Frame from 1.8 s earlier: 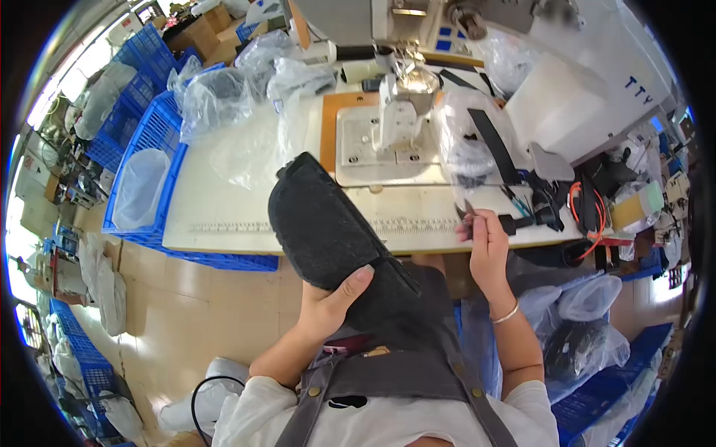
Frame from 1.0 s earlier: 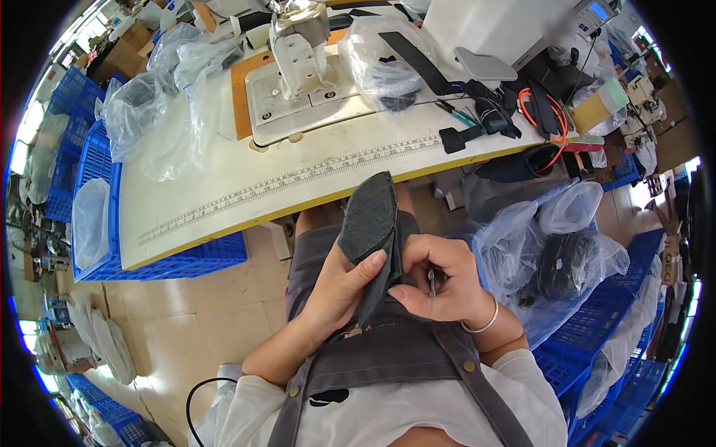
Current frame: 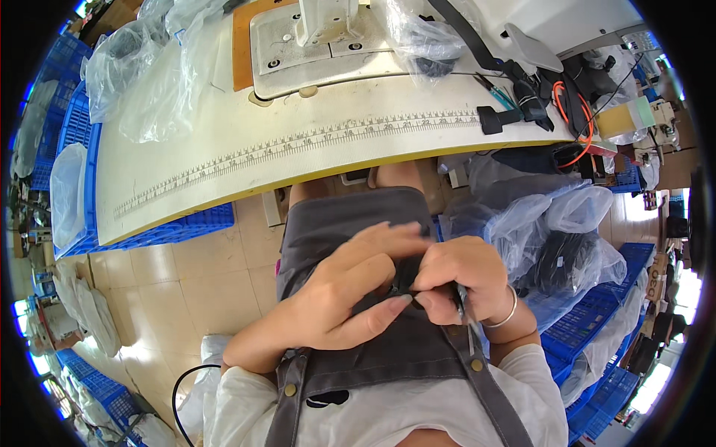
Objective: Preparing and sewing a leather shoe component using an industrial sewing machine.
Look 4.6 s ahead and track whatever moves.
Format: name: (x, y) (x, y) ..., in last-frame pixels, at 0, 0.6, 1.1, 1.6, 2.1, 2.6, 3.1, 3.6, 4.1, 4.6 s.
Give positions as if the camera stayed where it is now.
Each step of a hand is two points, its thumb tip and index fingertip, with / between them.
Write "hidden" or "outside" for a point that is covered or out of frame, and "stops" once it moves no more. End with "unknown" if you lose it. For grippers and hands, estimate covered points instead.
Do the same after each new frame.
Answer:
black leather shoe component: (394, 299) (399, 311) (323, 252) (298, 252) (294, 251) (294, 247) (345, 225) hidden hidden hidden
metal thread snips: (462, 304) (463, 269) (488, 288) (422, 306) (418, 299) (412, 299) (472, 263) (449, 284) hidden hidden
left hand: (402, 303)/(377, 287) (402, 296)/(380, 294) (387, 282)/(364, 290) (365, 290)/(352, 298) (350, 293)/(345, 303) (351, 285)/(342, 302) (387, 296)/(366, 288) (418, 275)/(399, 262) (403, 271)/(403, 261) (403, 252)/(402, 248)
right hand: (413, 293)/(421, 287) (407, 272)/(414, 265) (453, 289)/(448, 259) (418, 322)/(416, 318) (413, 311)/(416, 316) (415, 305)/(412, 324) (417, 307)/(430, 239) (415, 272)/(413, 246) (416, 266)/(419, 251) (409, 253)/(417, 243)

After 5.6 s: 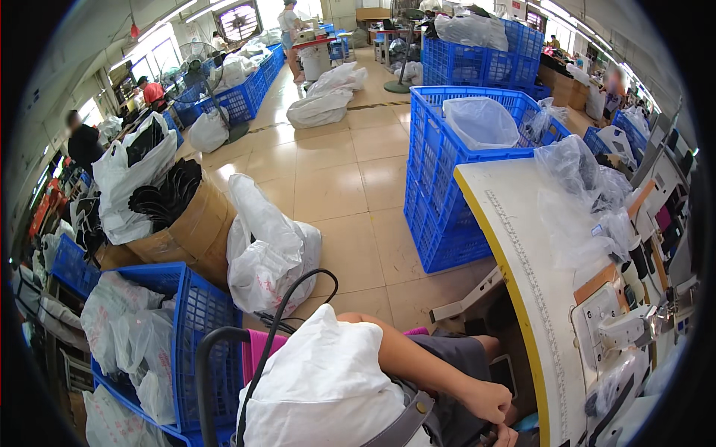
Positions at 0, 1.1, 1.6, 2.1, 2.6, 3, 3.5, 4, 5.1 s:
black leather shoe component: hidden hidden (497, 420) (509, 399) (525, 368) (523, 367) (519, 370) (521, 414) (510, 425)
metal thread snips: hidden hidden (510, 443) (530, 440) (515, 434) (513, 435) (507, 434) outside outside
left hand: (497, 417)/(486, 415) (508, 422)/(514, 419) (489, 423)/(495, 417) (503, 417)/(510, 404) (513, 404)/(513, 399) (509, 409)/(504, 400) (504, 408)/(498, 402) (496, 420)/(508, 411) (505, 422)/(505, 416)
right hand: (495, 430)/(501, 422) (517, 421)/(519, 419) (508, 418)/(518, 415) (518, 430)/(540, 424) (514, 435)/(513, 429) (510, 434)/(510, 431) (506, 435)/(506, 432) (503, 429)/(526, 423) (515, 428)/(518, 427)

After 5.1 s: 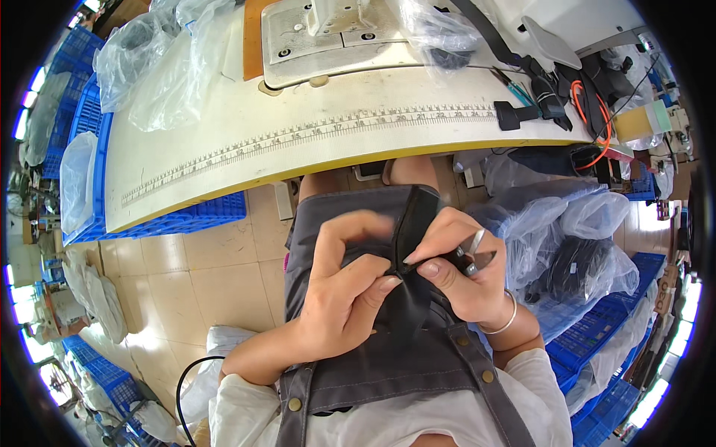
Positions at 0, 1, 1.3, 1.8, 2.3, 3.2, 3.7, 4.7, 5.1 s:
black leather shoe component: (405, 274) (393, 299) (394, 300) (390, 293) (391, 286) (299, 232) (259, 214) (346, 6) (354, 0)
metal thread snips: (470, 257) (433, 280) (408, 269) (405, 263) (400, 257) (344, 268) (341, 74) outside outside
left hand: (396, 279)/(385, 276) (374, 273)/(368, 275) (381, 272)/(369, 273) (384, 270)/(371, 270) (390, 261)/(367, 261) (301, 241)/(294, 248) (233, 160)/(253, 186) outside outside
right hand: (414, 269)/(415, 259) (421, 282)/(440, 255) (423, 272)/(417, 267) (418, 270)/(414, 263) (428, 267)/(422, 252) (328, 245)/(310, 227) (258, 126)/(272, 126) outside outside

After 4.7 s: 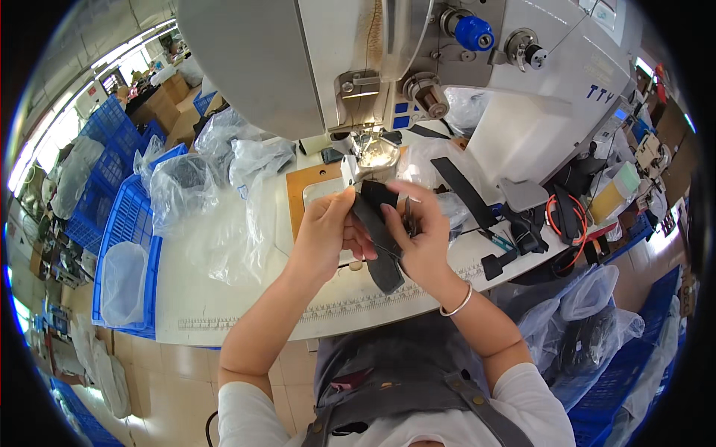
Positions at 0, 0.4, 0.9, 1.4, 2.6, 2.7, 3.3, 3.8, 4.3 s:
black leather shoe component: (378, 232) (383, 226) (373, 202) (367, 210) (369, 216) (370, 216) (373, 213) stops
metal thread snips: (409, 217) (414, 178) (407, 184) (433, 195) hidden hidden hidden (361, 173) (360, 175)
left hand: (346, 187)/(365, 217) (332, 169)/(356, 187) (341, 162)/(359, 178) (352, 165)/(354, 189) (346, 181)/(359, 198) (346, 180)/(360, 196) (350, 187)/(362, 200) (348, 193)/(362, 203) (348, 199)/(363, 204)
right hand: (388, 207)/(382, 199) (384, 182)/(373, 177) (384, 182)/(390, 172) (413, 204)/(417, 184) (388, 180)/(382, 167) (387, 180)/(382, 167) (384, 181)/(383, 170) (391, 189)/(376, 167) (388, 189)/(379, 174)

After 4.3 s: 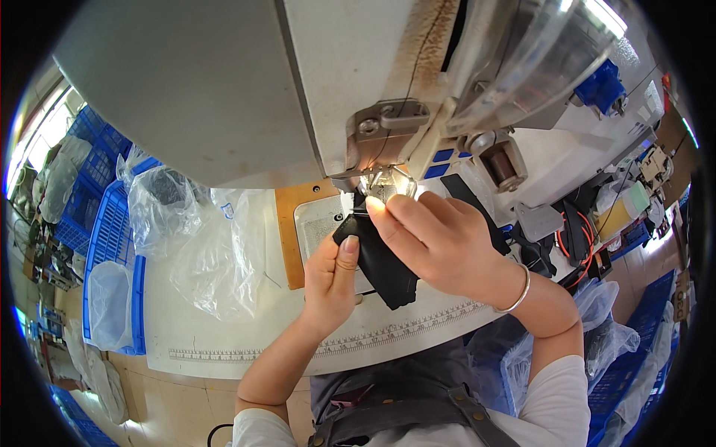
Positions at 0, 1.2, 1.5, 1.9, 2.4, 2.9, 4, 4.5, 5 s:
black leather shoe component: (383, 255) (376, 264) (375, 266) (376, 266) (374, 270) (375, 270) (371, 278) (376, 283) (375, 284)
metal thread snips: (366, 211) (376, 233) (375, 241) (370, 241) (371, 248) (368, 247) (367, 257) (379, 260) (367, 263)
left hand: (351, 239)/(368, 241) (345, 281)/(356, 262) (346, 283)/(356, 264) (348, 287)/(356, 266) (349, 296)/(355, 275) (350, 297)/(355, 274) (351, 312)/(355, 290) (352, 324)/(358, 306) (353, 327)/(357, 306)
right hand: (399, 227)/(391, 212) (403, 242)/(394, 223) (403, 246)/(389, 230) (397, 249)/(382, 234) (404, 255)/(386, 239) (403, 254)/(383, 239) (399, 259)/(381, 248) (408, 269)/(389, 255) (404, 272)/(383, 257)

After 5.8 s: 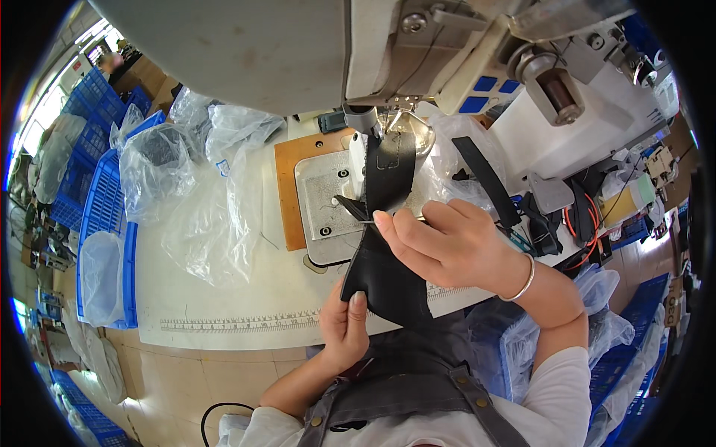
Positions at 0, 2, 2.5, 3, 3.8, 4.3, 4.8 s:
black leather shoe component: (383, 253) (396, 226) (396, 225) (397, 228) (392, 233) stops
metal thread snips: (373, 222) (444, 165) (393, 170) (385, 173) (387, 191) (390, 208) (387, 203)
left hand: (357, 296)/(365, 278) (357, 181)/(370, 210) (362, 187)/(371, 216) (359, 207)/(375, 218) (362, 231)/(374, 232) (362, 250)/(367, 247) (364, 250)/(369, 252)
right hand: (408, 228)/(396, 219) (428, 187)/(433, 132) (426, 185)/(415, 159) (419, 183)/(419, 177) (421, 201)/(408, 190) (425, 215)/(414, 204) (422, 216)/(408, 202)

